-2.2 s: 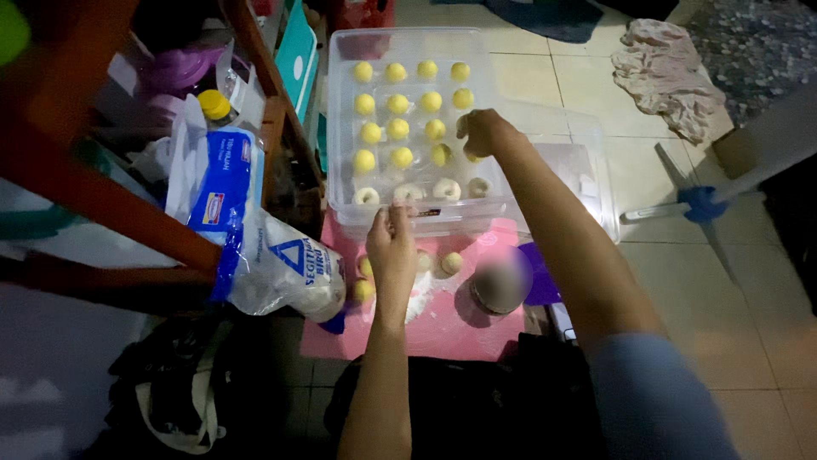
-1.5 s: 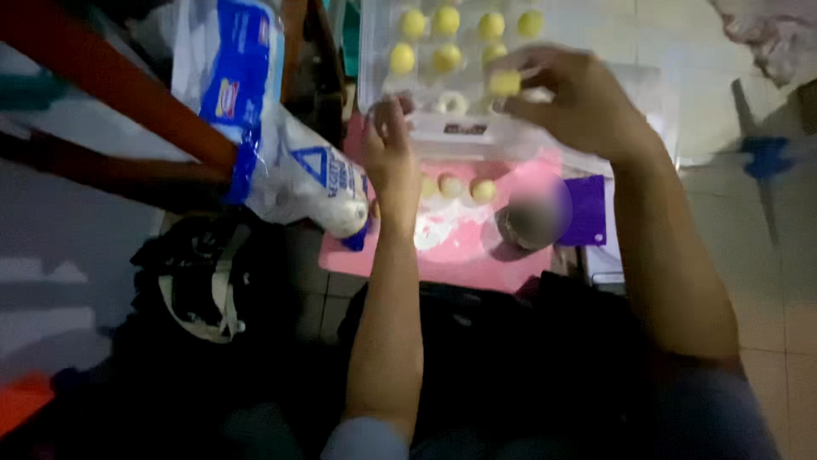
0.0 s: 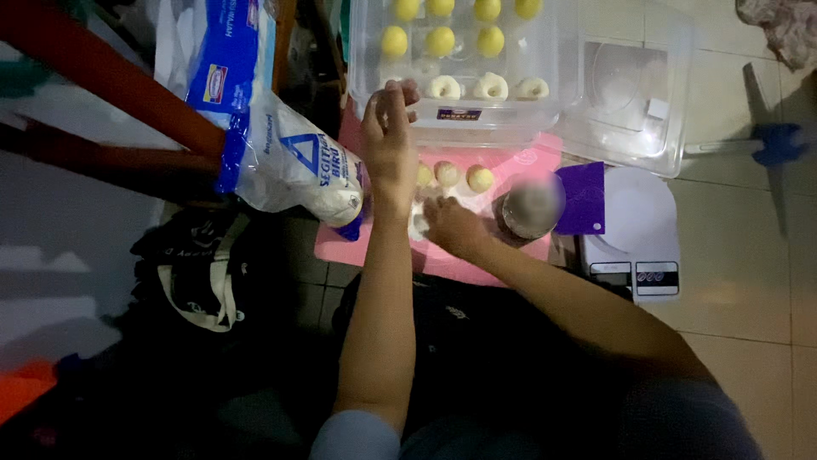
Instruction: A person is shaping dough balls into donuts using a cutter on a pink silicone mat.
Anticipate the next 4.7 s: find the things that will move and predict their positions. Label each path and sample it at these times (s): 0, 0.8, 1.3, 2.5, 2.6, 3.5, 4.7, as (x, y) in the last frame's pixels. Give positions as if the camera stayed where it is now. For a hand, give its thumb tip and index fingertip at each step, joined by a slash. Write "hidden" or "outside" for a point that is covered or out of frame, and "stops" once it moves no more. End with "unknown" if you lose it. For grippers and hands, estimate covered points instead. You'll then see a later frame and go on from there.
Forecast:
dough ball shaped into a ring: hidden (433, 207) (436, 209) (453, 203) (460, 218) hidden hidden
small round metal dough press: (537, 198) (537, 198) (537, 198) (537, 198) (537, 198) (469, 218) (471, 220)
left hand: (390, 90)/(406, 88) (396, 90)/(413, 88) (396, 93)/(414, 88) (401, 89)/(420, 88) (401, 91)/(421, 89) stops
right hand: (424, 230)/(431, 209) (442, 215)/(440, 216) (443, 201)/(449, 205) (453, 209)/(460, 174) (454, 222)/(455, 222) (468, 220)/(466, 206) (467, 222)/(465, 202)

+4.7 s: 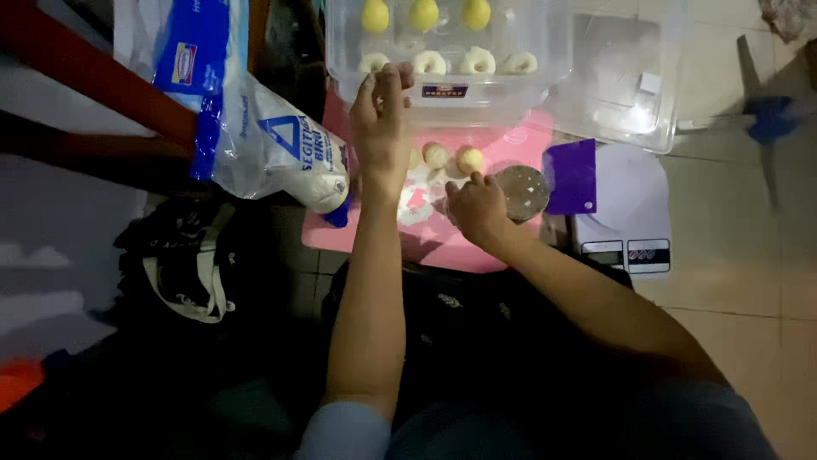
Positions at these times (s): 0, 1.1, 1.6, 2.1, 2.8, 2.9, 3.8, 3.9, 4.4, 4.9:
small round metal dough press: (461, 204) (456, 205) (456, 201) (460, 204) (458, 206) (458, 206) (459, 205) (457, 204) (519, 172) (526, 180)
right hand: (459, 208)/(455, 188) (465, 213)/(458, 206) (452, 202)/(455, 197) (447, 201)/(459, 199) (448, 207)/(455, 192) (450, 209)/(455, 195) (443, 203)/(457, 191) (451, 217)/(452, 193) (518, 181)/(520, 149) (458, 206)/(465, 194)

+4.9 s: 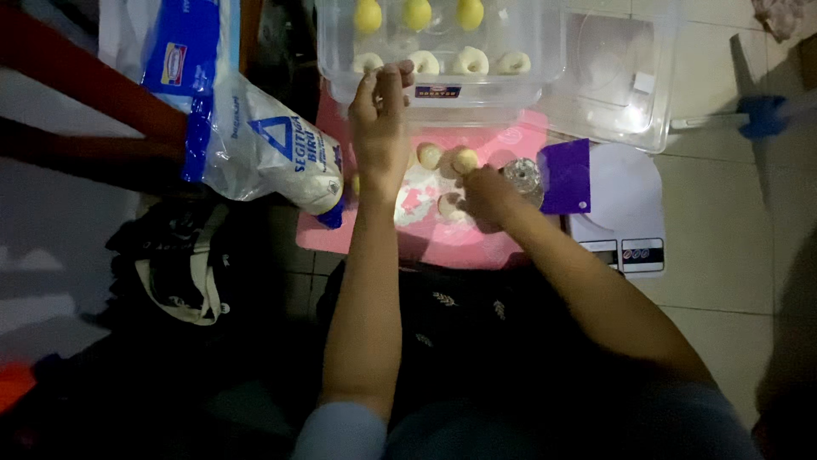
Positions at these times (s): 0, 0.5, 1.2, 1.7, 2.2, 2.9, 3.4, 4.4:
dough ball shaped into a ring: (451, 206) (443, 208) (479, 171) (487, 164) (486, 164) (493, 142) (498, 130) (493, 157)
left hand: (389, 71)/(409, 68) (388, 74)/(408, 65) (472, 156)/(465, 170) (479, 161)/(467, 160) (473, 165)/(459, 157) (482, 159)/(469, 139) (494, 154)/(471, 131) (453, 107)/(445, 117)
right hand: (454, 202)/(462, 191) (443, 202)/(456, 203) (481, 176)/(490, 182) (478, 168)/(482, 175) (483, 170)/(501, 181) (487, 137)/(488, 159) (510, 130)/(497, 138) (554, 123)/(486, 148)

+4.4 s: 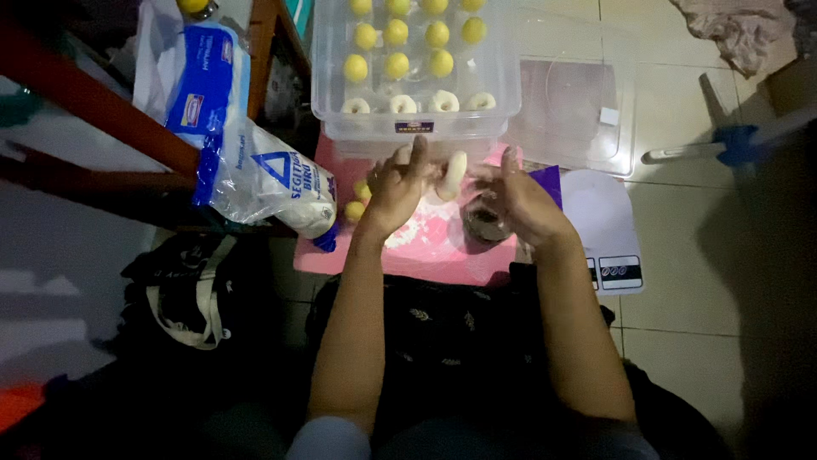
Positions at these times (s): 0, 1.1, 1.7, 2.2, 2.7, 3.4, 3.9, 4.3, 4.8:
dough ball shaped into a ring: (453, 175) (452, 182) (453, 179) (453, 180) (468, 181) (481, 79) (472, 64) stops
left hand: (417, 134)/(419, 146) (435, 131)/(443, 160) (427, 133)/(445, 152) (421, 134)/(456, 177) (437, 128)/(445, 151) (382, 111)/(401, 125) (388, 112)/(401, 120) (388, 108)/(407, 117) (326, 105)/(347, 105)
right hand: (503, 145)/(454, 171) (505, 155)/(453, 188) (510, 156)/(450, 190) (492, 171)/(459, 201) (480, 179)/(469, 186) (483, 71)/(488, 75) (476, 72)/(474, 60) (491, 41)/(487, 40) (457, 62)/(456, 64)

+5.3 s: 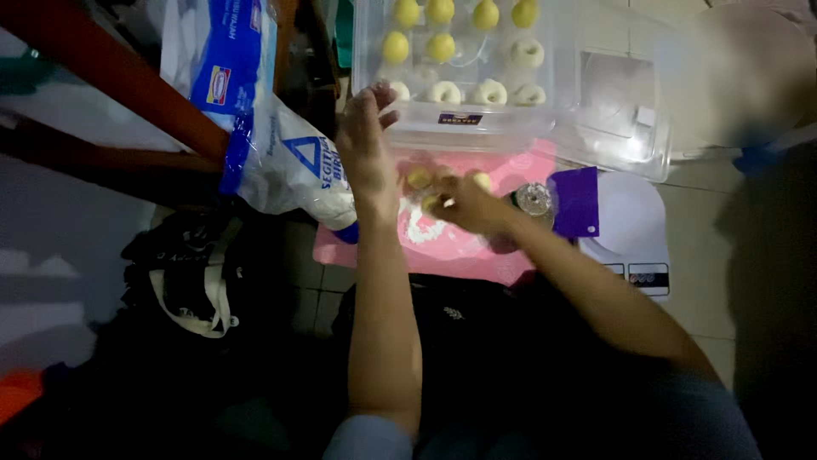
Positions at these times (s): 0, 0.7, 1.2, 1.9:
yellow dough ball: (433, 204) (411, 211) (413, 212) (423, 218)
left hand: (363, 98)/(382, 86) (377, 100)/(391, 94) (383, 102)/(392, 95) (384, 105)/(400, 97)
right hand: (429, 208)/(420, 199) (412, 222)/(408, 209) (405, 231)/(406, 196) (429, 221)/(418, 216)

